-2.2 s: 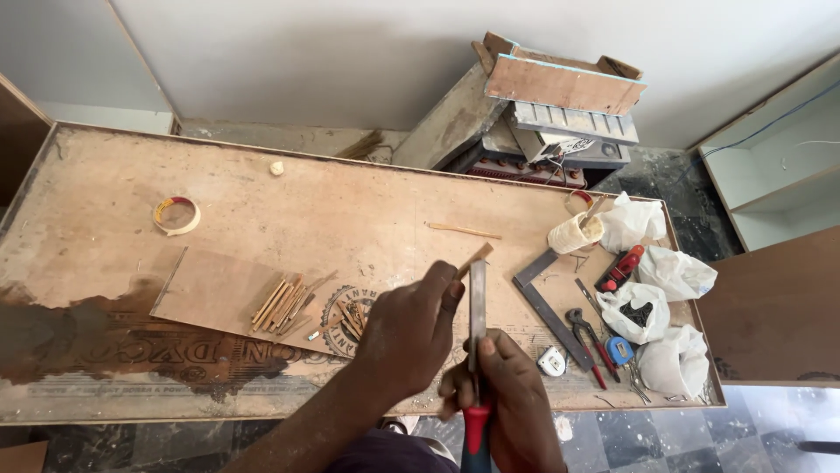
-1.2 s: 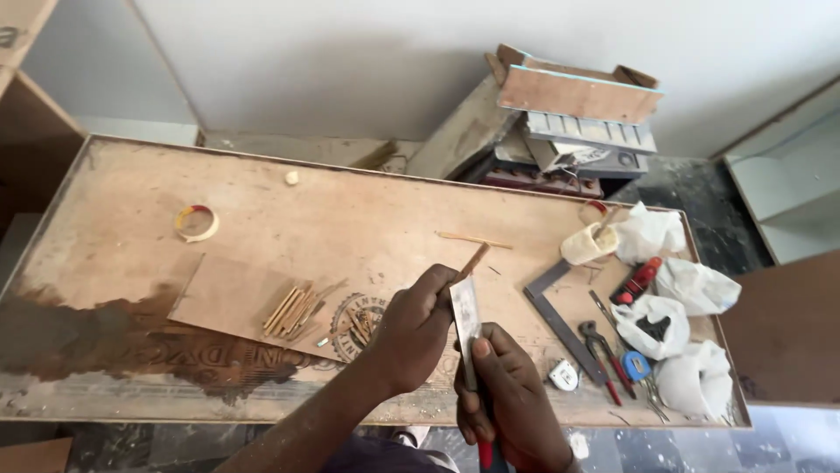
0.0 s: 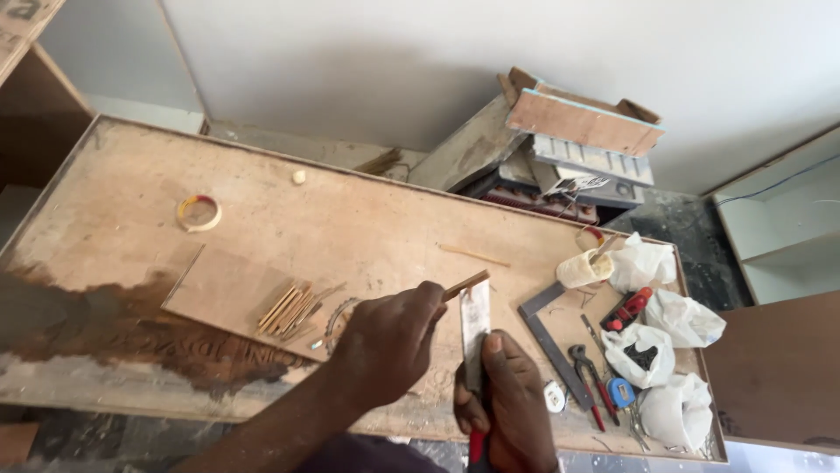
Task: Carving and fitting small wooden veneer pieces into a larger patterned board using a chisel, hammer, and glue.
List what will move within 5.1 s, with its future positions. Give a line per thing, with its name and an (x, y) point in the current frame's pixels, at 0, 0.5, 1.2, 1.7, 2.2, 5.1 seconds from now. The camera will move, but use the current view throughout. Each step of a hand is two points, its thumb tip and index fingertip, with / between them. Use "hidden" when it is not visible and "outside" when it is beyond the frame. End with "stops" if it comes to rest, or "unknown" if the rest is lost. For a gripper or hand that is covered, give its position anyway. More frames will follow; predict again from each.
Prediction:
chisel with red and blue handle: (476, 401) (472, 400) (466, 399) (492, 389) (515, 380) (534, 465)
small thin wooden strip: (462, 286) (403, 272) (471, 277) (421, 289) (399, 280) (385, 321)
left hand: (443, 313)/(435, 309) (382, 299)/(394, 306) (447, 319)/(446, 306) (393, 327)/(384, 333) (385, 308)/(394, 320) (400, 345)/(392, 340)

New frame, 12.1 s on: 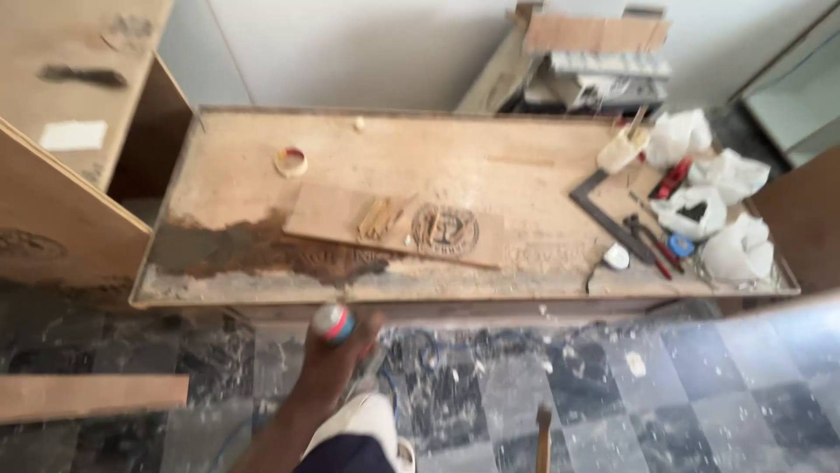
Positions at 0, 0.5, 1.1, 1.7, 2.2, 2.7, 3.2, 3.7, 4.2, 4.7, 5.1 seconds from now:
chisel with red and blue handle: (337, 335) (449, 171) (482, 131) (486, 109) (480, 113) (484, 127) (483, 130) (475, 136) (449, 118) (446, 133) (450, 136)
wooden-handled hammer: hidden hidden (613, 278) (595, 245) (590, 234) (555, 116) (560, 104) (543, 101) (614, 186) (600, 224) (602, 207)
left hand: (375, 323)/(364, 334) (472, 161)/(462, 171) (497, 126)/(493, 134) (502, 100)/(498, 103) (495, 104)/(490, 105) (497, 118)/(492, 120) (495, 123)/(490, 127) (487, 129)/(485, 135) (466, 106)/(466, 113) (456, 121)/(458, 128) (459, 123)/(461, 131)

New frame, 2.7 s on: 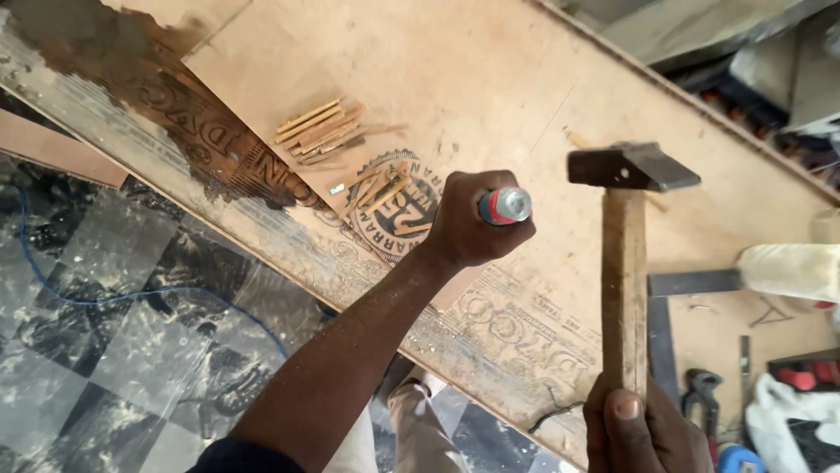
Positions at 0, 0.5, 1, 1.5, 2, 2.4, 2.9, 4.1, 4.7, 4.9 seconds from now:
chisel with red and blue handle: (496, 206) (501, 197) (480, 195) (428, 152) (423, 159) (427, 167) (461, 184) (429, 185) (444, 186) (441, 179)
wooden-handled hammer: (625, 302) (647, 310) (606, 313) (601, 411) (541, 410) (558, 413) (621, 327) (605, 319) (603, 290) (634, 281)
left hand: (533, 212)/(519, 208) (532, 205)/(516, 203) (509, 201)/(496, 206) (488, 153)/(474, 167) (466, 147)/(453, 164) (468, 153)/(457, 171) (496, 171)/(483, 173) (473, 167)/(460, 154) (478, 172)/(463, 166) (476, 171)/(462, 171)
right hand: (643, 400)/(610, 421) (601, 418)/(589, 435) (608, 413)/(590, 432) (596, 455)/outside (549, 471)/outside (560, 465)/outside (652, 430)/(608, 406) (628, 384)/(637, 386) (630, 370)/(630, 378) (636, 377)/(638, 391)

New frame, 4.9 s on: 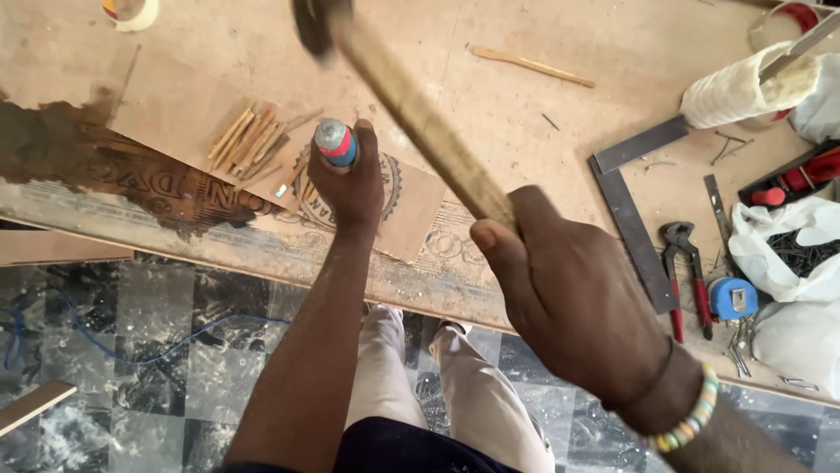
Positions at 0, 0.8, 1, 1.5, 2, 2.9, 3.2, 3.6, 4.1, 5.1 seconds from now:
chisel with red and blue handle: (339, 150) (327, 191) (320, 205) (392, 256) (358, 245) (301, 226) (299, 227) (311, 223) (324, 205) (336, 201)
wooden-handled hammer: (446, 158) (446, 237) (427, 240) (397, 211) (436, 228) (512, 276) (509, 275) (497, 266) (460, 229) (396, 253)
plywood board with round warranty stamp: (273, 155) (290, 144) (285, 145) (246, 165) (259, 174) stops
left hand: (364, 127)/(356, 134) (362, 179)/(351, 182) (352, 193)/(340, 198) (407, 293)/(411, 262) unknown
right hand: (477, 240)/(510, 251) (460, 267)/(478, 280) (439, 260)/(461, 266) (448, 260)/(458, 250) (448, 262)/(462, 265) (519, 307)/(532, 333) (516, 305)/(530, 329) (508, 296)/(518, 320) (486, 284)/(510, 274) (430, 306)/(460, 306)

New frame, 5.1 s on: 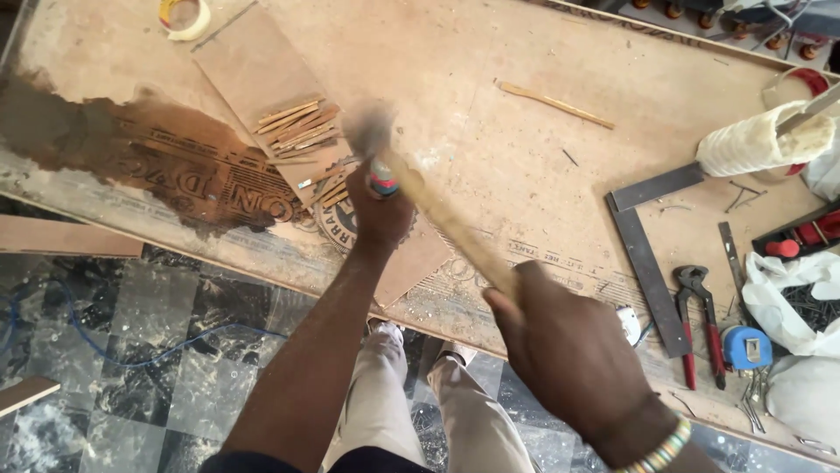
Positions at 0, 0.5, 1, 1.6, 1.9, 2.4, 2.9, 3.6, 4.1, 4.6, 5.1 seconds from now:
chisel with red and blue handle: (382, 181) (385, 175) (383, 205) (360, 172) (322, 182) (312, 200) (303, 215) (220, 266) (239, 263) (254, 271) (237, 209)
wooden-handled hammer: (459, 236) (494, 224) (477, 264) (522, 292) (522, 235) (459, 162) stops
small thin wooden strip: hidden hidden hidden hidden hidden (415, 194) (396, 189) (338, 177) (278, 168) (293, 152) (329, 135)
left hand: (415, 169)/(408, 176) (412, 169)/(402, 179) (415, 187)/(399, 182) (387, 179)/(380, 180) (355, 193)/(350, 197) (300, 201)/(313, 212) (257, 219)/(283, 228) (234, 251)/(250, 265) (261, 243)/(266, 259) (281, 241)/(280, 256) (260, 186)/(262, 199)
right hand: (500, 295)/(529, 298) (508, 302)/(532, 312) (512, 323)/(537, 317) (537, 340)/(547, 363) (533, 273)/(554, 281) (438, 227)/(449, 199) (434, 226)/(426, 233) (402, 216)/(407, 213) (426, 221)/(432, 220) (385, 186)/(392, 182) (416, 176)/(427, 169)

